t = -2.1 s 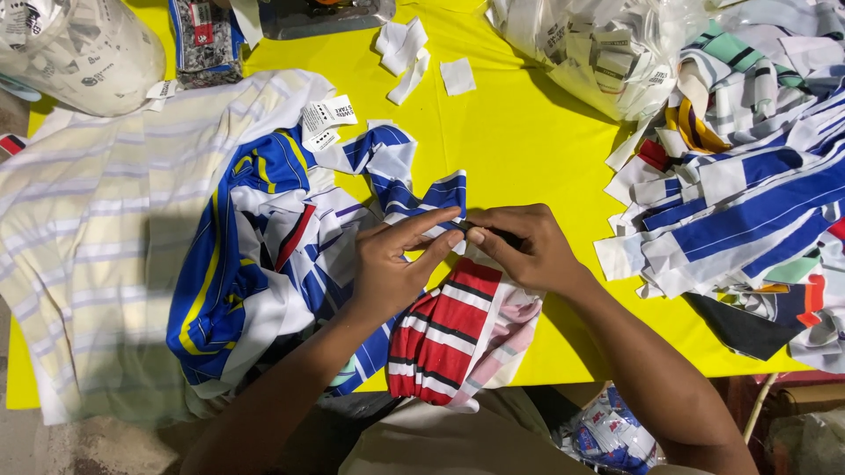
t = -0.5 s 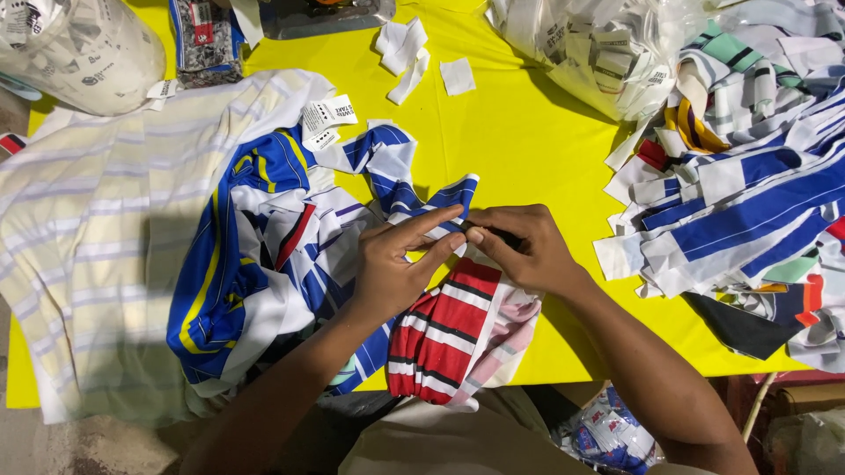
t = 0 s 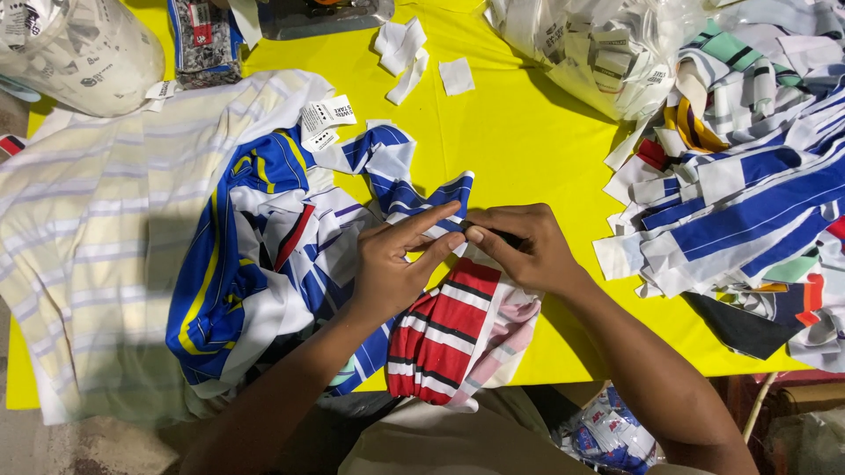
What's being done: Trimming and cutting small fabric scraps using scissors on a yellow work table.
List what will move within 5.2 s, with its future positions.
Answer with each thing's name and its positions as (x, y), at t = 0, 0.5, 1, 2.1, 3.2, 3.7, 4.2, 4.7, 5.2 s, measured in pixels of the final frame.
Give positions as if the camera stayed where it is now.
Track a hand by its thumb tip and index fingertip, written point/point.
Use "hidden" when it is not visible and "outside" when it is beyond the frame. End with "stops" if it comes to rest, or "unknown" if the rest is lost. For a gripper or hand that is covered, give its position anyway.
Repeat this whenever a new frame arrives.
small black thread snips: (495, 232) (496, 231) (496, 232) (499, 231) (522, 199) (511, 216) (511, 209) (516, 208) (522, 202)
blue and white striped fabric strip: (416, 199) (415, 201) (416, 201) (414, 200) (436, 196) (442, 238) (445, 234) (443, 230) (449, 225)
left hand: (457, 240)/(455, 203) (463, 240)/(462, 202) (463, 241)/(462, 202) (462, 238)/(459, 194) (449, 252)/(454, 213) (458, 250)/(433, 247) (432, 220)/(423, 231) (453, 252)/(455, 236) (453, 252)/(464, 250)
right hand: (471, 227)/(451, 221) (473, 228)/(450, 222) (473, 227)/(449, 219) (475, 226)/(452, 220) (491, 211)/(497, 210) (483, 232)/(491, 236) (483, 223)/(481, 219) (484, 234)/(491, 229) (495, 225)/(497, 222)

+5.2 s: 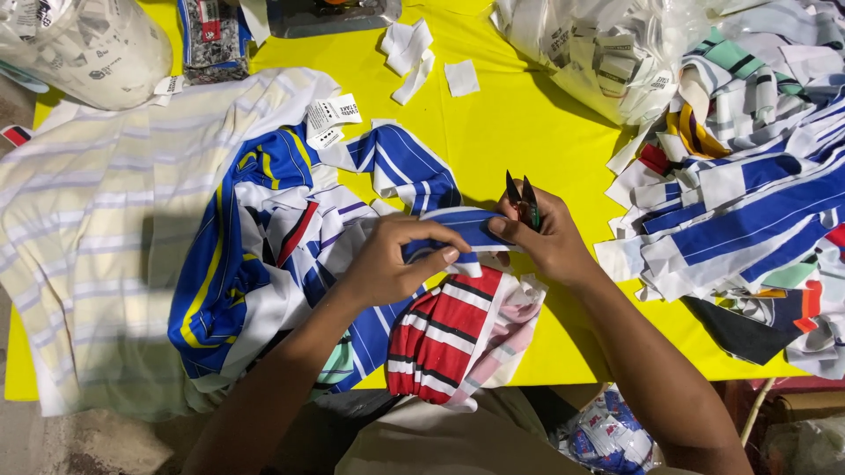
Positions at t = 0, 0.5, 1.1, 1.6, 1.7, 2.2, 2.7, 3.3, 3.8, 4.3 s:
small black thread snips: (524, 203) (519, 205) (523, 199) (510, 196) (509, 198) (498, 232) stops
blue and white striped fabric strip: (452, 224) (453, 221) (450, 216) (441, 214) (440, 211) (431, 200) stops
left hand: (455, 250)/(467, 249) (460, 253)/(457, 237) (448, 247)/(469, 251) (461, 250)/(460, 235) (462, 253)/(459, 236) (456, 247)/(459, 225) (453, 238)/(454, 217) (455, 241)/(459, 221) stops
right hand: (497, 225)/(500, 222) (497, 222)/(499, 221) (491, 220)/(494, 219) (481, 203)/(489, 200) (482, 199)/(490, 193) (485, 237)/(472, 233) (482, 245)/(470, 236) (482, 244)/(471, 237) (478, 241)/(463, 237) (479, 240)/(461, 234)

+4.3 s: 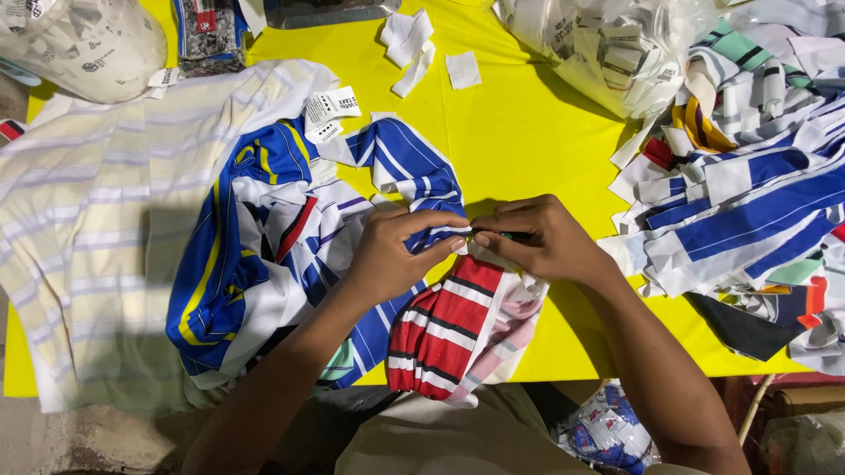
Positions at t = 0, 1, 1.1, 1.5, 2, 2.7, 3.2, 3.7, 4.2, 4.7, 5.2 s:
small black thread snips: (502, 235) (503, 235) (502, 236) (503, 235) (501, 236) (504, 243) (502, 242) (503, 241) (516, 218) (520, 224) (526, 217)
blue and white striped fabric strip: (433, 197) (434, 198) (434, 199) (433, 198) (432, 197) (436, 204) (436, 204) (435, 202) (431, 232) (453, 243) (452, 239)
left hand: (457, 241)/(465, 220) (460, 244)/(468, 221) (460, 244)/(468, 221) (460, 244)/(471, 220) (452, 239)/(461, 227) (454, 251)/(462, 236) (459, 251)/(467, 231) (461, 251)/(468, 231) (443, 244)/(456, 234) (452, 253)/(460, 227) (435, 244)/(416, 250)
right hand: (481, 236)/(462, 230) (477, 239)/(459, 233) (479, 236)/(461, 231) (481, 239)/(462, 231) (481, 238)/(465, 232) (481, 244)/(461, 239) (479, 246)/(459, 239) (482, 245)/(462, 238) (493, 236)/(471, 212) (484, 242)/(498, 252) (491, 236)/(494, 243)

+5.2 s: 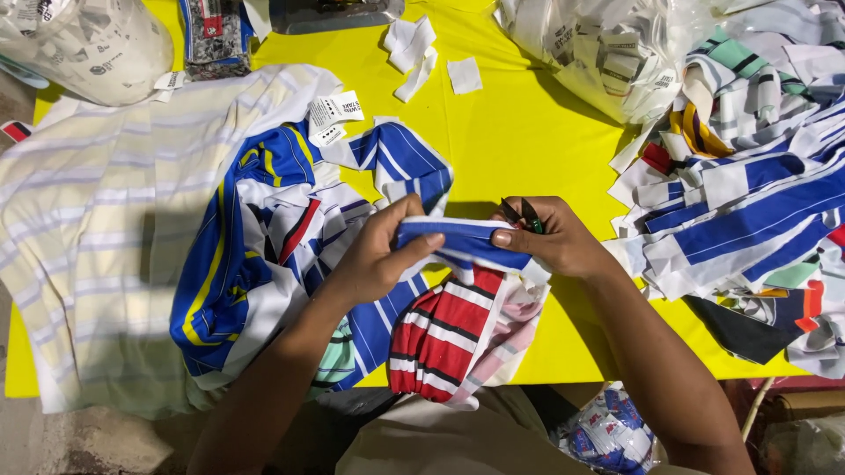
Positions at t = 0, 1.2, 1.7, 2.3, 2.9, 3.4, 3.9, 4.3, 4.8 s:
small black thread snips: (526, 218) (521, 192) (492, 229) (505, 223) (486, 235) (492, 235) (498, 242) stops
blue and white striped fabric strip: (453, 239) (455, 220) (429, 202) (433, 231) (433, 225) (427, 227) (427, 232) stops
left hand: (436, 243)/(417, 249) (458, 255)/(464, 239) (453, 241)/(462, 226) (445, 226)/(460, 215) (433, 217)/(454, 215) (451, 233)/(452, 213) (451, 236)/(459, 229) (447, 243)/(460, 235) (456, 242)/(463, 230)
right hand: (492, 236)/(495, 243) (493, 199)/(486, 210) (466, 245)/(465, 251) (473, 239)/(475, 241) (464, 243)/(479, 234) (472, 237)/(476, 228) (479, 257)/(471, 246) (489, 251)/(473, 250) (487, 253)/(469, 250)

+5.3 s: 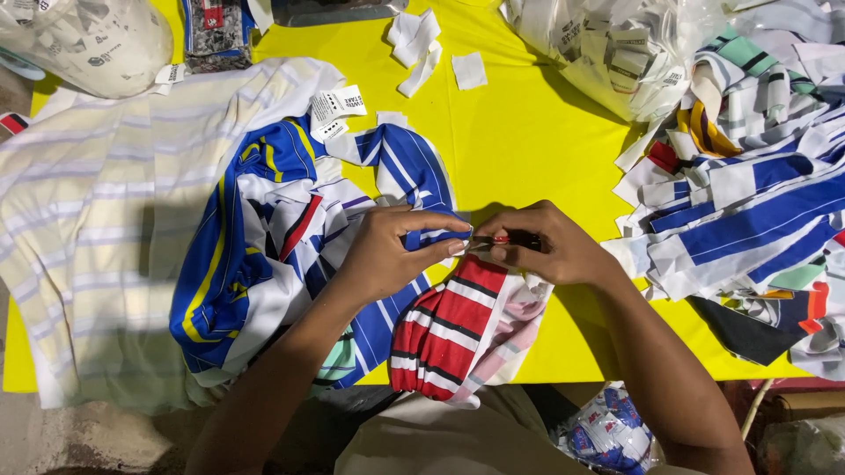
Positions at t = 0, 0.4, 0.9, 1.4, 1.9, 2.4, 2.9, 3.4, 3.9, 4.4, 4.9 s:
blue and white striped fabric strip: (430, 235) (431, 235) (435, 236) (440, 236) (444, 226) stops

